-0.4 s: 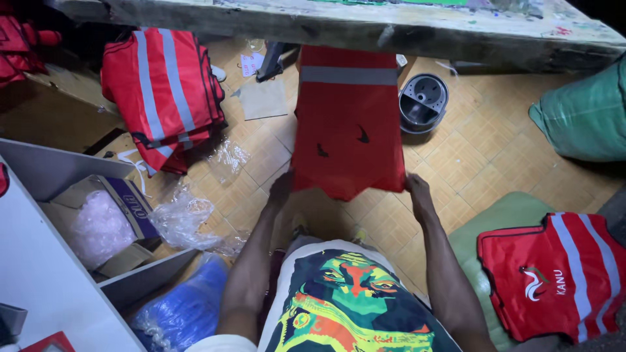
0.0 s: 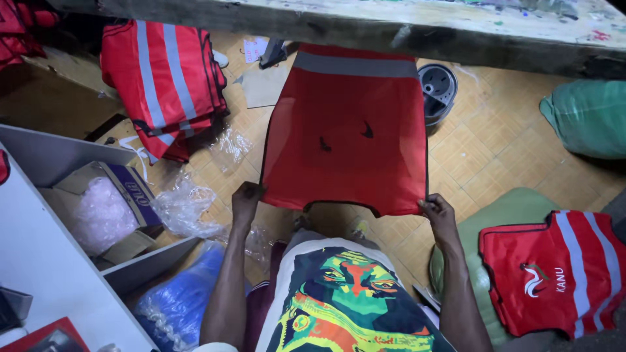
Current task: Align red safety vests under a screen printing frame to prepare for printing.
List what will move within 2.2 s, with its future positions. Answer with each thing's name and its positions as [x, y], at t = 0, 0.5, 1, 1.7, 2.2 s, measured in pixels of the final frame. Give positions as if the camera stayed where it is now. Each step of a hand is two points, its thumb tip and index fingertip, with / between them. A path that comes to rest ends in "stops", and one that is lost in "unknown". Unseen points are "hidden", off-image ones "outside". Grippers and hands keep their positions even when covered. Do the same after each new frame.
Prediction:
red safety vest with small black print marks: [348, 129] [348, 128] [351, 118] [342, 120] [339, 141]
left hand: [266, 185]/[261, 187] [270, 185]/[268, 186] [290, 125]/[293, 129] [289, 121]/[288, 133] [280, 125]/[282, 135]
right hand: [419, 201]/[421, 198] [413, 200]/[413, 198] [414, 137]/[406, 136] [395, 126]/[394, 131] [392, 132]/[391, 135]

